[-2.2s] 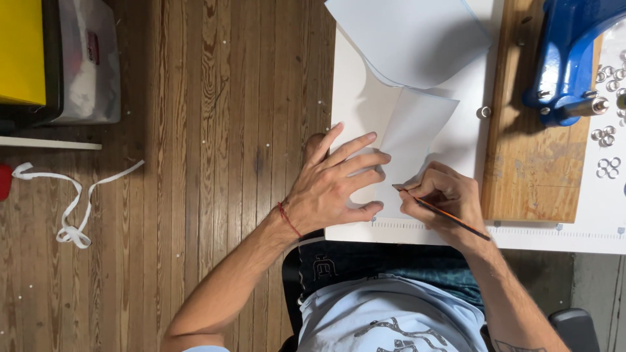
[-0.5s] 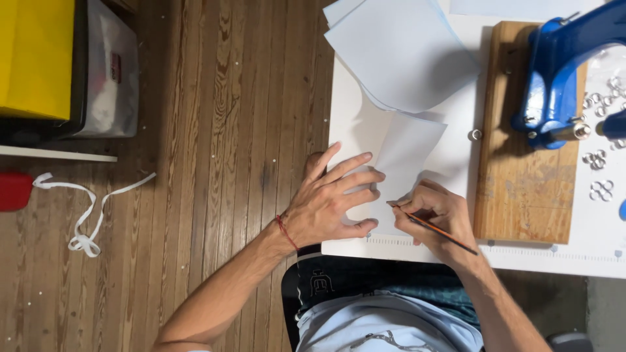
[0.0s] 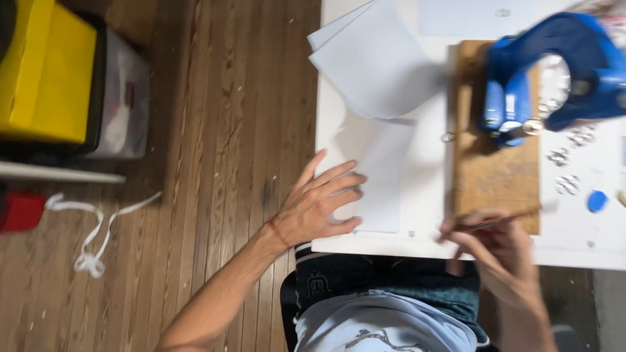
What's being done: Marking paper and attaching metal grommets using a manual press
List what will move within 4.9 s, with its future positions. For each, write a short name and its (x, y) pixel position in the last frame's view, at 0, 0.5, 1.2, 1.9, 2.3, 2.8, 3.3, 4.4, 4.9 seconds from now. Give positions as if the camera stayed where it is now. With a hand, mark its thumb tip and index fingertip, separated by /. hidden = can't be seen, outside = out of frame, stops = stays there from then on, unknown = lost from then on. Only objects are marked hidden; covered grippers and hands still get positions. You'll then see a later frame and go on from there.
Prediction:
orange and black pencil: (494, 222) outside outside stops
creased white paper sheet: (379, 176) (386, 199) (452, 236) (452, 270) (517, 279) (508, 249) (507, 185) (496, 159) (489, 164)
left hand: (363, 215)/(358, 201) (378, 247)/(410, 219) (442, 264)/(436, 226) (457, 275)/(440, 241) (501, 302)/(501, 293) (563, 267)/(559, 189) (518, 151)/(508, 146) (511, 115)/(500, 114) (509, 124)/(514, 115)
right hand: (458, 237)/(471, 223) outside outside (502, 272)/(493, 250) (551, 257)/(540, 238) (541, 237)/(503, 220) (547, 170)/(527, 179) (545, 132)/(533, 148) (533, 150)/(516, 155)

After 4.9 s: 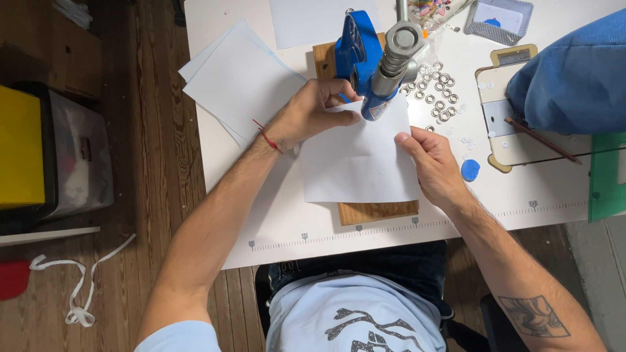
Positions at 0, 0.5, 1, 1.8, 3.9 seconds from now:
creased white paper sheet: (359, 156) (354, 160) (350, 172) (355, 154) (351, 147)
left hand: (352, 118)/(357, 109) (345, 125)/(351, 120) (352, 139)/(349, 138) (363, 124)/(363, 115) (367, 106)/(358, 101)
right hand: (402, 134)/(391, 141) (402, 147)/(389, 148) (384, 165)/(371, 158) (385, 124)/(382, 136) unknown

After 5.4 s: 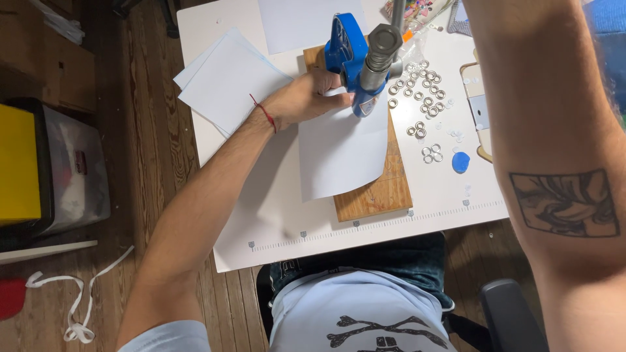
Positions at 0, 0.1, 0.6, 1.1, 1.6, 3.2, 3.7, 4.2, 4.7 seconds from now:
creased white paper sheet: (343, 150) (344, 150) (345, 149) (348, 153) (349, 155) (351, 159) (348, 168) (340, 195) (350, 208)
metal press lever with blue grip: (399, 14) (400, 15) (410, 19) (453, 17) (458, 128) hidden outside outside outside
left hand: (351, 95)/(336, 103) (352, 96)/(337, 104) (363, 94)/(353, 104) (356, 101)/(362, 103) (357, 106)/(348, 112) (358, 116)/(349, 111) (344, 130)/(328, 135) (318, 167)/(325, 159) (305, 187)/(313, 174)
right hand: (487, 139)/(474, 135) (489, 140)/(475, 136) (502, 134)/(483, 128) outside/(570, 46) outside/(558, 240) unknown

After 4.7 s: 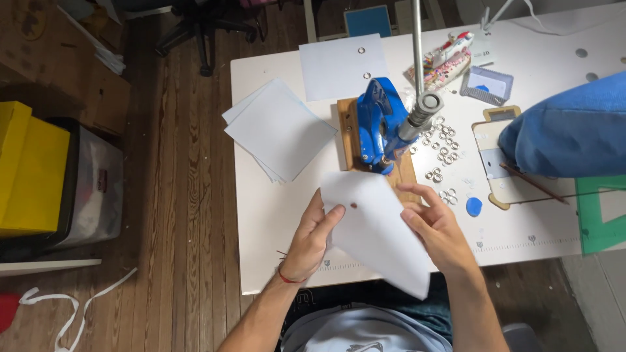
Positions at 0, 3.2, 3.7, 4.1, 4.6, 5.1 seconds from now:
creased white paper sheet: (377, 230) (396, 180) (399, 179) (398, 175) (396, 180) (374, 198)
metal press lever with blue grip: (417, 39) hidden hidden hidden (416, 44) (418, 73)
left hand: (339, 206)/(347, 195) (373, 158)/(372, 159) (381, 155)/(381, 163) (381, 153)/(372, 171) (374, 160)/(370, 174) (352, 180)/(356, 182)

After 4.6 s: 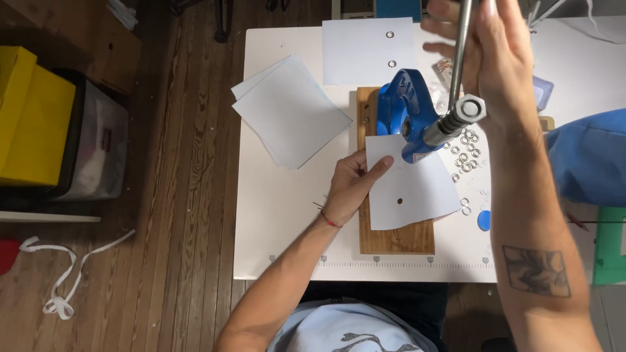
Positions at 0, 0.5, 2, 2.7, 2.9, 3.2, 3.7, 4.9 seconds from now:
creased white paper sheet: (409, 186) (382, 201) (348, 228) (357, 241) (362, 234) (356, 231) (280, 238) (327, 239)
metal press lever with blue grip: (462, 39) (458, 67) stops
metal grommet: hidden hidden (350, 173) (350, 173) (350, 173) (350, 173) (351, 172) (337, 251)
left hand: (388, 161)/(382, 175) (362, 180)/(366, 182) (316, 238)/(319, 225) (342, 258)/(342, 255) (341, 257)/(341, 247) (333, 258)/(328, 239) (260, 260)/(261, 245) (318, 293)/(332, 256)
right hand: (488, 5)/outside (405, 200)/(409, 191) (387, 227)/(389, 217) (395, 223)/(385, 217) (404, 221)/(391, 215) (400, 220)/(386, 216) (359, 184)/(353, 169) (345, 281)/(342, 250)

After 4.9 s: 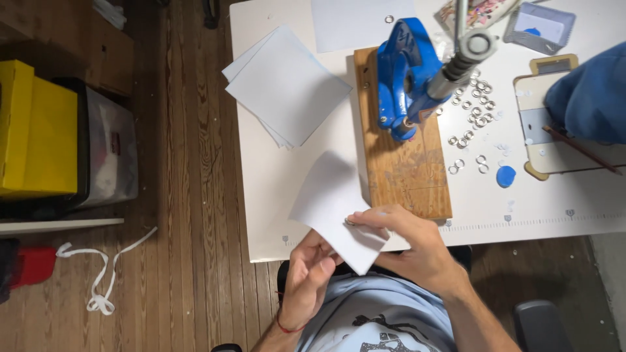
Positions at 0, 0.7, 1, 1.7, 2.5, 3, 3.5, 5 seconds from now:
creased white paper sheet: (337, 210) (371, 244) (368, 215) (395, 160) (410, 156) (406, 154) (399, 159) (402, 148)
metal grommet: (350, 222) (381, 231) (389, 192) hidden hidden hidden hidden hidden
thin metal washer ring: (480, 159) (480, 159) (480, 159) (480, 159) (478, 157) (443, 132) (419, 121) hidden
left hand: (333, 264)/(345, 226) (382, 248)/(369, 220) (389, 185)/(380, 159) (396, 113)/(398, 106) (408, 119)/(396, 120) (412, 123)/(400, 122) (410, 120)/(401, 117) (404, 127)/(401, 120)
right hand: (361, 251)/(354, 219) (380, 228)/(392, 212) (390, 191)/(399, 176) (412, 114)/(435, 89) (475, 161)/(481, 158) (445, 135)/(449, 126) (419, 115)/(422, 112) unknown

